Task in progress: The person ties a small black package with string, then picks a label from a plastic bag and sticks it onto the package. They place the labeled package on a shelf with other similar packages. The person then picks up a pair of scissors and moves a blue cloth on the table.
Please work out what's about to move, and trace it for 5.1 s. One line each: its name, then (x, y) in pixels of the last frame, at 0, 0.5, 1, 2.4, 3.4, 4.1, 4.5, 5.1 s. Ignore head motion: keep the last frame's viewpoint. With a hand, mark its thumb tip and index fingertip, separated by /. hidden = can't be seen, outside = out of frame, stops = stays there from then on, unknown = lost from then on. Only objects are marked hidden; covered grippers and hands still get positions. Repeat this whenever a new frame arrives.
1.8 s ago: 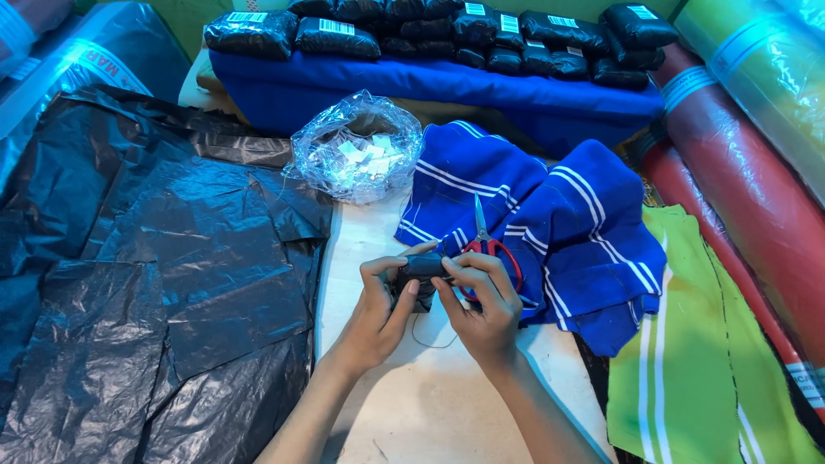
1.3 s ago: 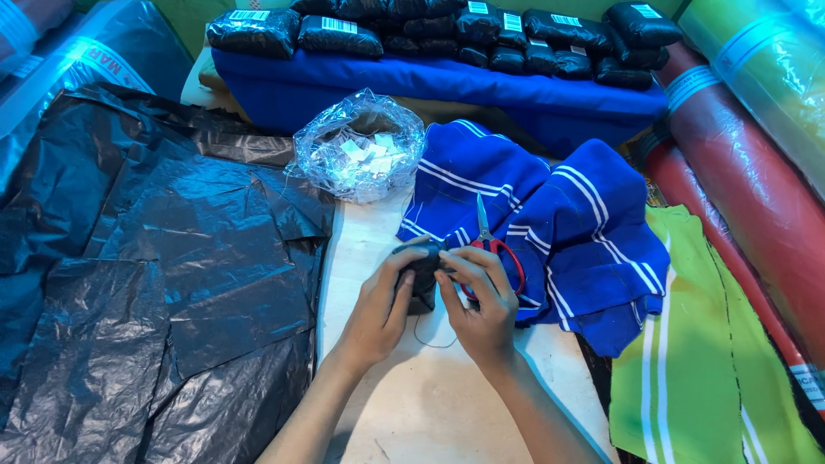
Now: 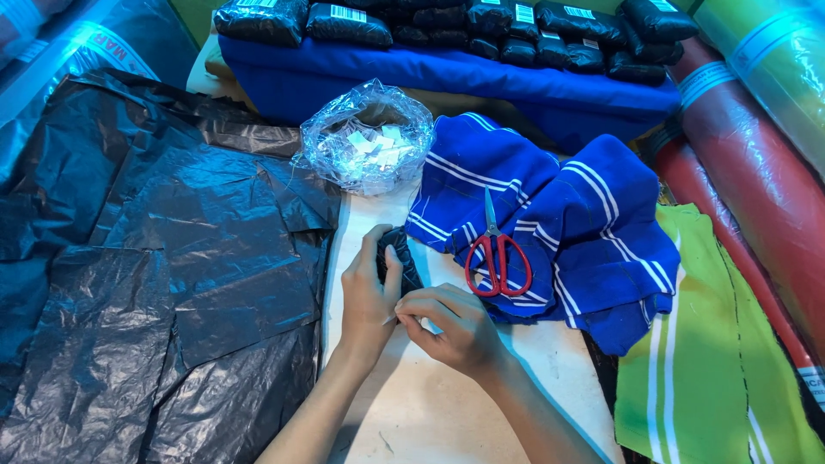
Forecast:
small black plastic-wrapped package: (400, 262) (409, 268) (421, 291) stops
strip of clear tape: hidden (392, 310) (445, 278) (415, 294) (421, 292) (424, 291) hidden hidden
left hand: (392, 247)/(392, 223) (409, 254)/(409, 228) (420, 260)/(437, 241) (400, 242)/(433, 240) (408, 291)/(446, 244) (412, 296)/(447, 241) (419, 304)/(449, 243) (428, 304)/(448, 245)
right hand: (395, 314)/(392, 312) (415, 304)/(412, 297) (462, 257)/(463, 255) (431, 285)/(441, 275) (433, 301)/(449, 254) (436, 297)/(460, 246) (432, 298)/(453, 247) (432, 291)/(450, 247)

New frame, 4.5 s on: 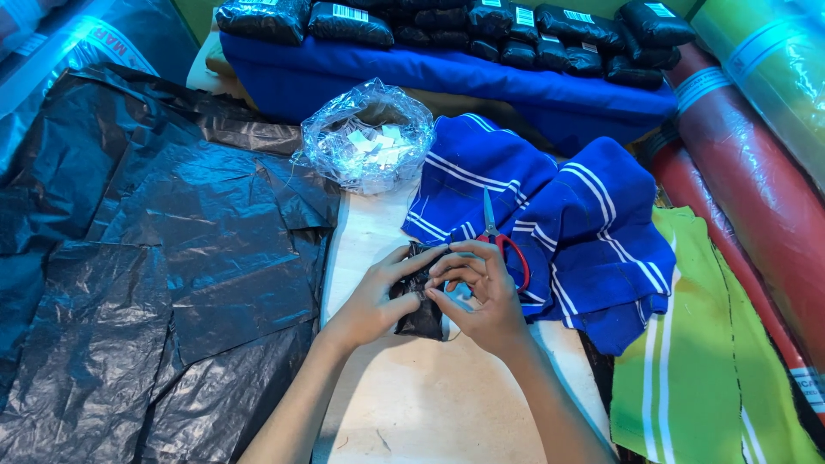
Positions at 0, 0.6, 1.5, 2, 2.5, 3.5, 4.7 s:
small black plastic-wrapped package: (419, 294) (420, 294) (424, 294) (425, 294) (428, 298) (426, 291) (422, 257)
left hand: (418, 302)/(448, 242) (427, 301)/(448, 243) (433, 303)/(449, 245) (432, 306)/(449, 245) (437, 311)/(447, 232) (424, 286)/(435, 231) (401, 266)/(397, 219)
right hand: (431, 296)/(452, 245) (430, 289)/(449, 246) (435, 275)/(461, 239) (435, 274)/(461, 240) (441, 265)/(474, 238) (428, 282)/(456, 239) (465, 258)/(470, 230)

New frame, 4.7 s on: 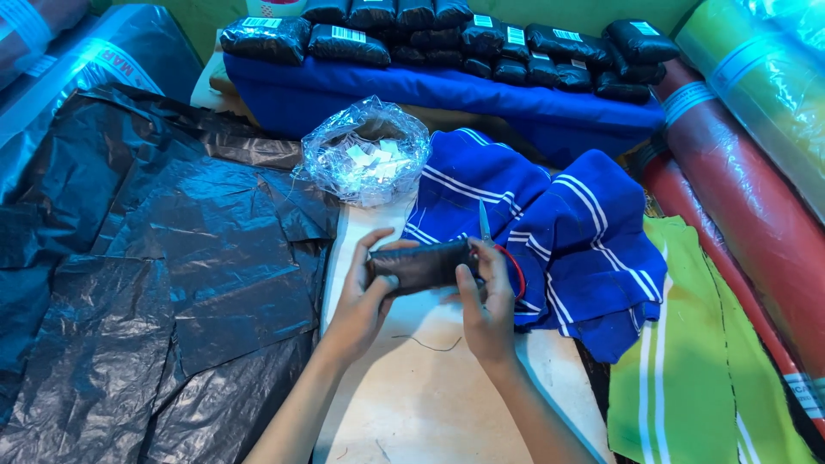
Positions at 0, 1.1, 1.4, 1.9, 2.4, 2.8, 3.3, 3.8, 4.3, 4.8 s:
small black plastic-wrapped package: (420, 267) (429, 290) (428, 291) (407, 297) (422, 293) stops
left hand: (399, 276)/(396, 230) (437, 310)/(429, 269) (434, 308)/(425, 274) (374, 242)/(393, 234) (294, 217)/(344, 236) (289, 198)/(326, 212) (260, 194)/(283, 197) (143, 182)/(157, 178) (353, 223)/(357, 224) (372, 190)/(365, 181)
right hand: (462, 267)/(467, 241) (440, 267)/(447, 291) (439, 280)/(439, 267) (405, 301)/(402, 297) (308, 363)/(322, 338) (299, 397)/(318, 350) (291, 389)/(286, 392) (294, 429)/(289, 409) (285, 365)/(293, 362) (371, 157)/(367, 157)

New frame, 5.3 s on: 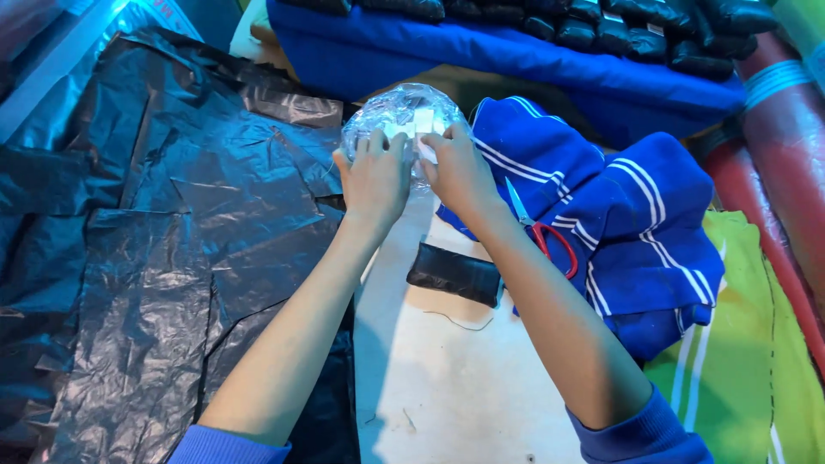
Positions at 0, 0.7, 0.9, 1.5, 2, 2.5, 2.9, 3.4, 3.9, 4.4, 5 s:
left hand: (406, 158)/(404, 144) (410, 155)/(414, 152) (408, 163)/(414, 163) (425, 158)/(423, 129) (420, 163)/(407, 150) (421, 152)/(422, 135) (406, 138)/(410, 136) (420, 138)/(413, 141) (414, 156)/(425, 136) (416, 157)/(420, 151) (411, 149)/(416, 134)
right hand: (422, 159)/(423, 139) (435, 162)/(427, 149) (430, 163)/(420, 149) (446, 155)/(432, 138) (427, 158)/(436, 147) (430, 150)/(428, 145) (445, 144)/(441, 141) (447, 148)/(442, 136) (434, 137)/(442, 134) (450, 151)/(446, 152) (423, 155)/(419, 156)

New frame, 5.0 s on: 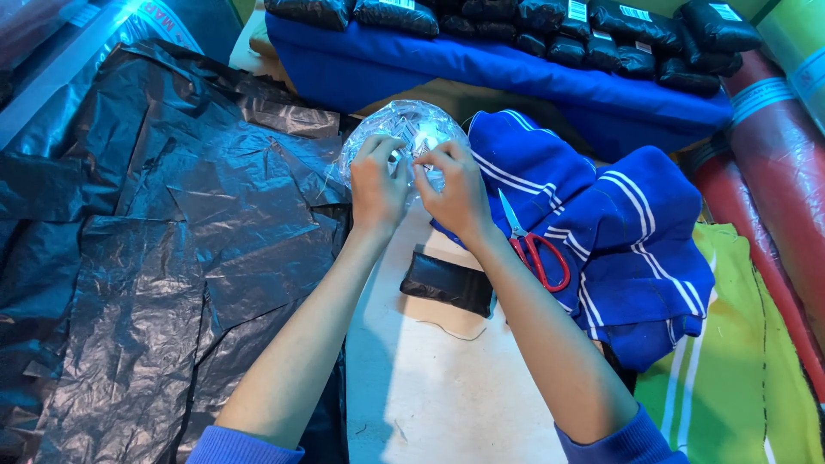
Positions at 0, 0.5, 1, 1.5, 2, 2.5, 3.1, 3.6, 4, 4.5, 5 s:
white barcode label: (423, 166) (417, 169) (468, 279) (481, 275) (495, 264) (499, 265) (494, 263) (464, 254) (418, 249) (460, 262) (492, 260)
white label backing paper: hidden hidden hidden hidden hidden hidden hidden (498, 259) (442, 197) hidden hidden
left hand: (405, 160)/(410, 145) (406, 197)/(405, 181) (467, 279)/(467, 257) (476, 268)/(478, 252) (494, 272)/(500, 264) (494, 273)/(492, 252) (489, 268)/(482, 245) (440, 254)/(449, 245) (408, 258)/(408, 235) (451, 258)/(452, 254) (454, 278)/(439, 256)
right hand: (417, 166)/(413, 167) (443, 170)/(433, 168) (480, 272)/(492, 261) (498, 268)/(491, 265) (503, 268)/(490, 272) (503, 273)/(494, 273) (505, 269)/(500, 263) (518, 260)/(514, 260) (460, 182)/(454, 187) (467, 269)/(470, 243) (512, 261)/(507, 259)

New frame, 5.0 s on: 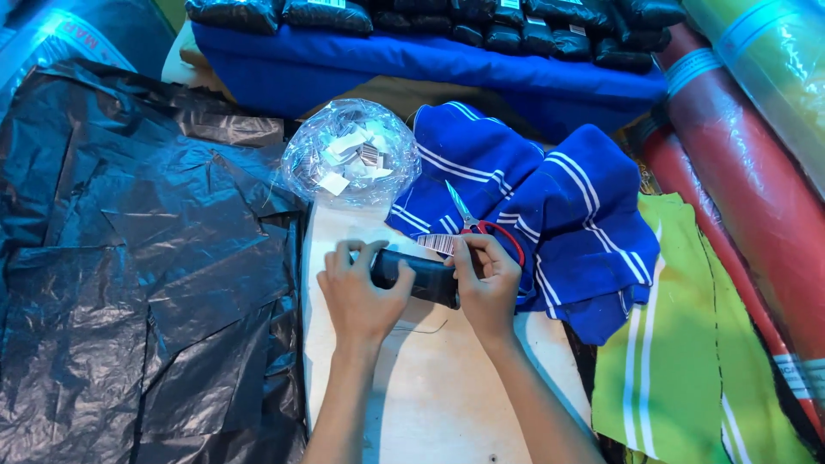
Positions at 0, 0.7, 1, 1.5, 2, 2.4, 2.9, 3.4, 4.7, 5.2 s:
small black plastic-wrapped package: (415, 277) (395, 249) (410, 261) (430, 264) (428, 264) (428, 264) (428, 265) (428, 264) (423, 266) (420, 262)
white barcode label: (437, 244) (453, 256) (441, 270) (440, 261) (438, 265) (437, 266) (436, 266) (434, 266) (425, 265) (419, 260)
left hand: (403, 266)/(388, 246) (406, 241)/(365, 228) (412, 238)/(382, 215) (421, 265)/(416, 217) (426, 258)/(412, 217) (430, 259)/(412, 217) (431, 260)/(412, 218) (431, 261)/(413, 219) (418, 253)/(405, 212) (416, 249)/(395, 210)
right hand: (456, 243)/(452, 241) (464, 254)/(462, 238) (449, 261)/(450, 250) (443, 255)/(449, 241) (440, 256)/(446, 245) (440, 258)/(445, 246) (439, 258)/(446, 247) (436, 257)/(443, 246) (436, 256)/(441, 247) (432, 262)/(419, 239)

